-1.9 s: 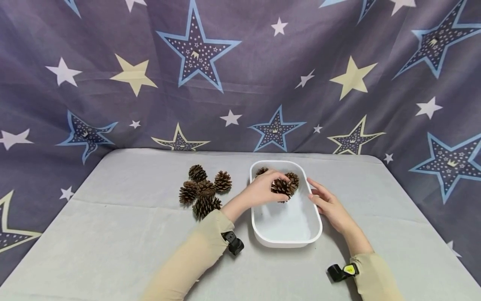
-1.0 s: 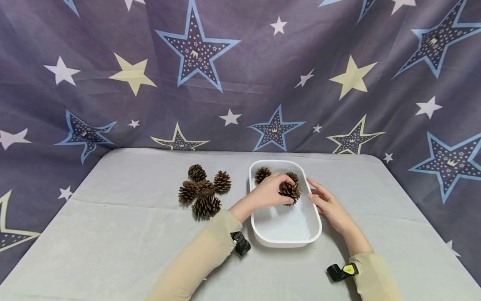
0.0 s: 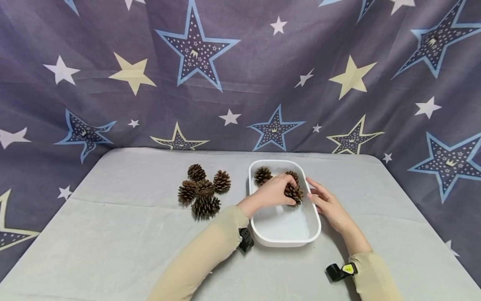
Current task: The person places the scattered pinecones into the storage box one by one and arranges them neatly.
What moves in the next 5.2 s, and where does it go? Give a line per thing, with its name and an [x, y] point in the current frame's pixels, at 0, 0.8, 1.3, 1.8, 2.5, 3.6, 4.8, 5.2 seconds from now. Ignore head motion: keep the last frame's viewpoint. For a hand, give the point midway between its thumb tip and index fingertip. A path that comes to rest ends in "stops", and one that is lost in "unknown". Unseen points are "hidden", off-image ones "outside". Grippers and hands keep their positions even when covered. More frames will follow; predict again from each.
left hand: [290, 194] [290, 193] [289, 192] [288, 192] [269, 184] [224, 173] [220, 176] [221, 177]

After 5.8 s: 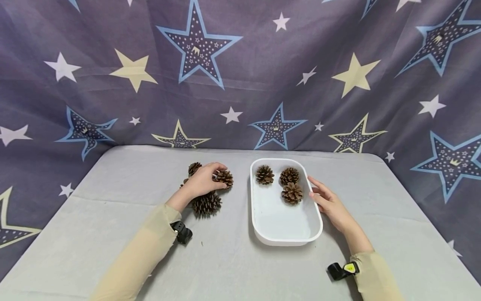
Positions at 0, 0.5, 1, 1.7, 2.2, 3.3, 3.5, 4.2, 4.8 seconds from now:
brown pinecone: [223, 178] [224, 176] [227, 174] [232, 173] [241, 170] [267, 177] [268, 178] [271, 185] [267, 187]
left hand: [223, 176] [224, 173] [227, 172] [233, 170] [242, 168] [268, 174] [269, 176] [270, 183] [266, 186]

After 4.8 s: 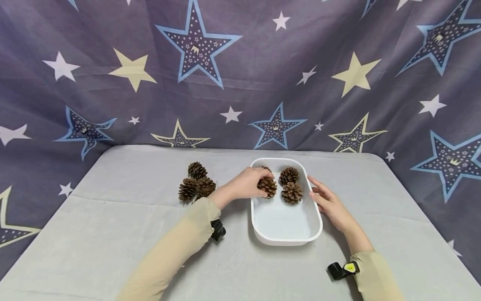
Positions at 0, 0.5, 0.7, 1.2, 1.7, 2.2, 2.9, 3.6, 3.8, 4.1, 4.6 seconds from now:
left hand: [266, 186] [263, 186] [263, 187] [263, 185] [265, 186] [265, 184] [246, 178] [220, 188] [216, 193] [213, 197] [211, 201]

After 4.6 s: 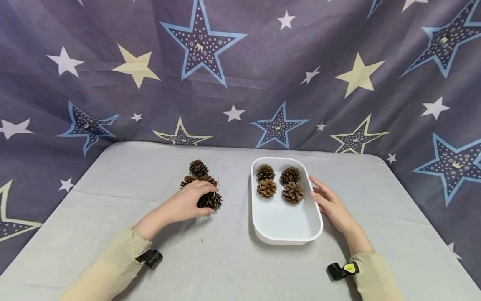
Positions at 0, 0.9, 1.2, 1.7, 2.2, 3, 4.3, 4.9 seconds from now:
large brown pinecone: [210, 201] [211, 203] [211, 204] [215, 204] [222, 203] [240, 190] [285, 199] [295, 204]
left hand: [212, 200] [213, 204] [214, 205] [217, 203] [224, 201] [242, 188] [285, 196] [295, 202]

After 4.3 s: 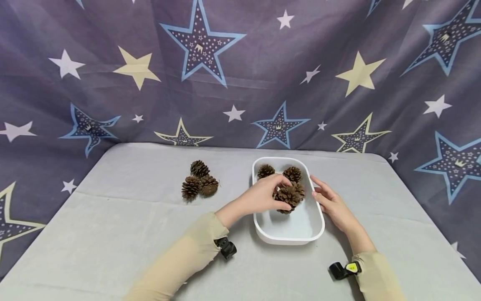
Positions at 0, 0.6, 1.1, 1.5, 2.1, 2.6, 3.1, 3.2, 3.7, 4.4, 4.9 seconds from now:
large brown pinecone: [286, 199] [296, 204] [300, 207] stops
left hand: [286, 196] [296, 201] [300, 205] [300, 204] [300, 203] [300, 204] [294, 202] [291, 201] [268, 188] [236, 186] [210, 187]

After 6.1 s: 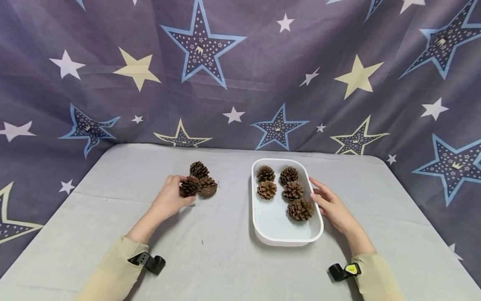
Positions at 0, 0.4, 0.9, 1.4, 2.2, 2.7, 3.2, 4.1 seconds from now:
brown pinecone: [189, 186] [190, 184] [189, 181] [188, 177] [199, 175] [217, 180] [236, 179] [264, 188]
left hand: [186, 187] [187, 184] [185, 179] [184, 174] [199, 173] [219, 174] [236, 172] [265, 181]

